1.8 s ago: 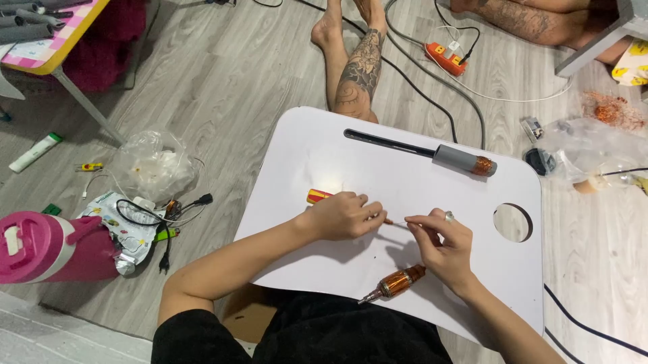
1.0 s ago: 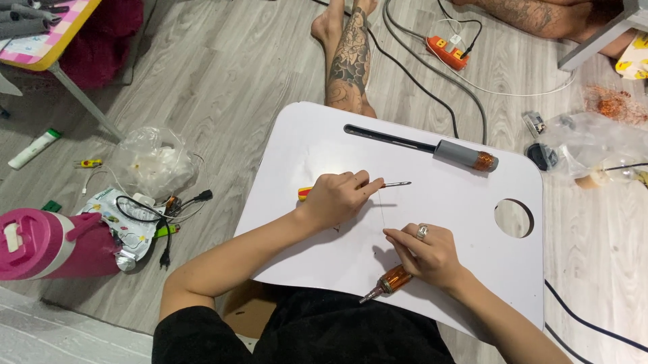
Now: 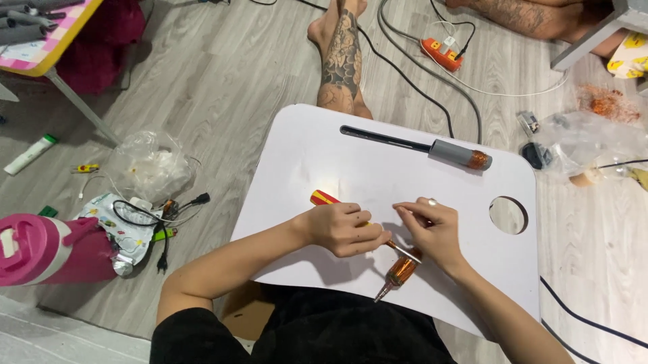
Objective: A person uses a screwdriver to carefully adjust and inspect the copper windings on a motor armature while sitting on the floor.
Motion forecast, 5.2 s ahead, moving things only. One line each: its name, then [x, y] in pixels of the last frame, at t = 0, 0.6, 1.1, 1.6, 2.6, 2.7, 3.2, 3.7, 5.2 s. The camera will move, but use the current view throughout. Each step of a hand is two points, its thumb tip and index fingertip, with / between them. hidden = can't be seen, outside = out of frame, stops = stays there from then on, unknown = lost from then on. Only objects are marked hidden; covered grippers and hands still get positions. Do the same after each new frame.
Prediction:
red and yellow screwdriver: [366, 230] [361, 225] [357, 207] [362, 212] [359, 210] [360, 210] [363, 207] [356, 219] [367, 213]
copper-wound motor armature: [401, 272] [404, 273] [404, 281] [409, 287] [412, 284] [409, 280] [407, 279] [426, 277] [426, 277]
left hand: [388, 238]/[381, 235] [381, 226]/[381, 226] [374, 206]/[375, 205] [378, 214]/[378, 209] [375, 208]/[377, 208] [377, 215]/[379, 214] [379, 206]/[377, 208] [371, 227]/[371, 224] [378, 209]/[399, 207]
right hand: [397, 210]/[394, 208] [411, 219]/[407, 216] [399, 234]/[393, 234] [386, 232]/[381, 231] [391, 230]/[387, 227] [395, 227]/[391, 224] [388, 228]/[384, 225] [393, 223]/[390, 220] [401, 226]/[395, 225]

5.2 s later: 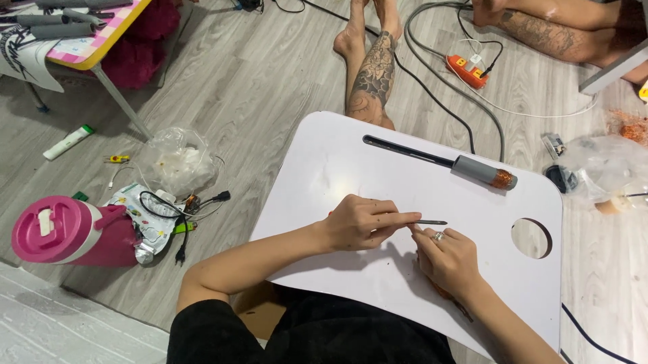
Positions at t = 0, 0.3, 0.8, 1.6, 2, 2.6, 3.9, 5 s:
red and yellow screwdriver: [388, 220] [389, 225] [367, 205] [382, 219] [374, 232] [371, 213] [385, 218] [375, 218]
copper-wound motor armature: [443, 289] [443, 291] [441, 285] [437, 275] [436, 280] [431, 286] [436, 278] [436, 285]
left hand: [399, 217]/[421, 216] [405, 224]/[423, 220] [377, 206]/[395, 195] [396, 221]/[412, 213] [388, 243]/[394, 238] [388, 215]/[393, 212] [401, 221]/[407, 219] [395, 223]/[398, 219]
right hand: [420, 236]/[414, 235] [417, 233]/[411, 236] [413, 239]/[404, 234] [413, 232]/[400, 226] [427, 232]/[419, 233] [414, 242]/[407, 238] [415, 229]/[408, 224] [418, 235]/[412, 231]

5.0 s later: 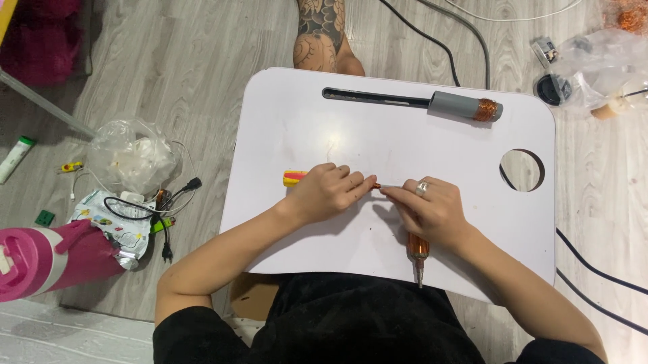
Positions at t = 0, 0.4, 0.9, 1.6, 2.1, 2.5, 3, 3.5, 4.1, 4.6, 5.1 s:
red and yellow screwdriver: [346, 183] [352, 189] [340, 186] [349, 207] [342, 174] [345, 200] [348, 192] [340, 185] [349, 199] [349, 192] [339, 180]
copper-wound motor armature: [417, 245] [417, 245] [425, 245] [432, 244] [430, 245] [428, 245] [416, 248] [413, 250] [412, 244] stops
left hand: [368, 184]/[370, 180] [373, 191]/[375, 185] [361, 186]/[363, 182] [376, 217]/[368, 210] [365, 170]/[367, 161] [370, 213]/[366, 203] [371, 196]/[366, 189] [363, 184]/[360, 174] [371, 212]/[366, 201] [372, 199]/[375, 187] [359, 175]/[377, 165]
right hand: [392, 193]/[386, 191] [387, 193]/[383, 189] [386, 189]/[381, 187] [380, 197]/[377, 194] [394, 191]/[380, 190] [385, 192]/[381, 193] [378, 200]/[377, 203] [383, 199]/[380, 198] [383, 202]/[383, 205] [383, 192]/[382, 200] [377, 195]/[375, 195]

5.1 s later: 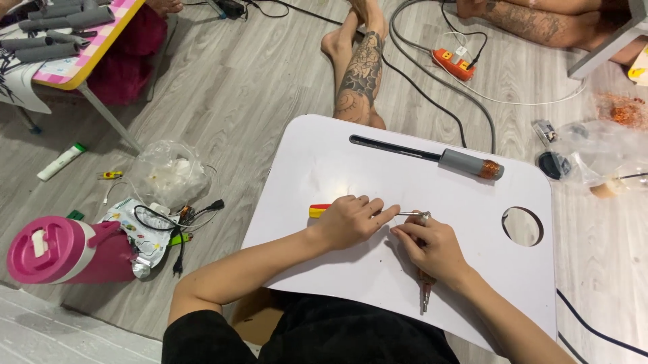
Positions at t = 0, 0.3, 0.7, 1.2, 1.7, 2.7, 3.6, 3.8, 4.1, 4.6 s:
red and yellow screwdriver: [364, 212] [367, 207] [368, 209] [366, 210] [372, 230] [376, 231] [369, 199] [372, 199] [366, 206] [372, 234]
copper-wound motor armature: [426, 275] [426, 275] hidden hidden hidden hidden [403, 243] [406, 240] [405, 267] [437, 248]
left hand: [382, 210]/[401, 203] [378, 207]/[395, 195] [380, 208]/[394, 196] [378, 212]/[392, 196] [393, 240]/[386, 233] [396, 244]/[396, 236] [386, 199]/[390, 189] [384, 193]/[399, 183] [386, 208]/[398, 203] [401, 248]/[394, 240]
right hand: [397, 229]/[396, 230] [398, 240]/[394, 228] [398, 247]/[392, 226] [407, 240]/[397, 230] [415, 228]/[408, 220] [403, 233]/[398, 227] [386, 240]/[380, 220] [390, 247]/[379, 228] [383, 264]/[386, 250] [417, 246]/[407, 228]

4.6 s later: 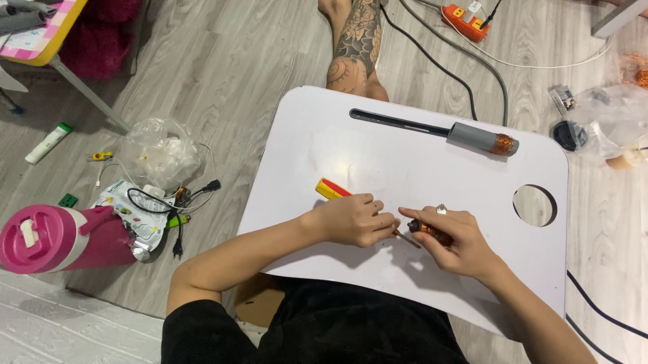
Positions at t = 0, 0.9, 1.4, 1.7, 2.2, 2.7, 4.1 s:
red and yellow screwdriver: [368, 216] [366, 206] [361, 197] [358, 199] [362, 188] stops
copper-wound motor armature: [435, 234] [412, 233] [411, 244] [417, 232] hidden hidden [434, 182]
left hand: [397, 231]/[390, 222] [391, 211]/[389, 206] [383, 200]/[395, 192] [373, 192]/[391, 186] [378, 198]/[390, 184] [372, 204]/[384, 180] [377, 184]/[398, 177]
right hand: [414, 230]/[403, 211] [393, 232]/[385, 220] [392, 242]/[386, 227] [402, 224]/[396, 213] [395, 216]/[389, 203] [392, 215]/[389, 205] [418, 200]/[411, 195]

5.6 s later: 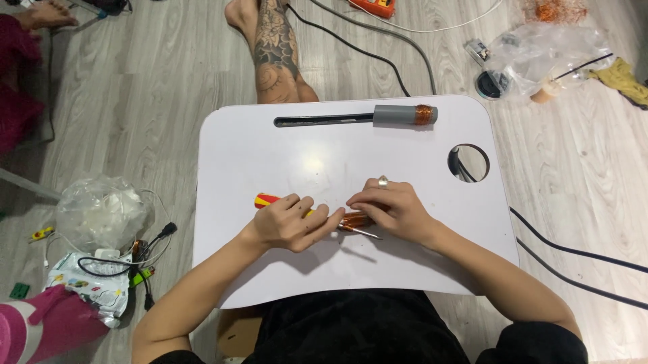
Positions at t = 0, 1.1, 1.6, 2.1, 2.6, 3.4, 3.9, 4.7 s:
red and yellow screwdriver: [317, 218] [326, 215] [318, 195] [321, 204] [327, 220] [318, 203] [320, 219] [315, 197]
copper-wound motor armature: [354, 219] [361, 223] [359, 226] [359, 226] [359, 226] [359, 226] [362, 239] [386, 263]
left hand: [330, 213]/[341, 209] [336, 212]/[351, 209] [338, 197]/[353, 190] [337, 204]/[352, 199] [342, 224]/[353, 220] [331, 201]/[341, 194] [334, 221]/[342, 216] [328, 192]/[339, 182]
right hand: [355, 203]/[349, 203] [367, 194]/[364, 197] [366, 210]/[362, 210] [352, 227]/[348, 227] [358, 211]/[354, 211] [350, 221]/[347, 220] [351, 215]/[349, 212] [357, 211]/[350, 208]

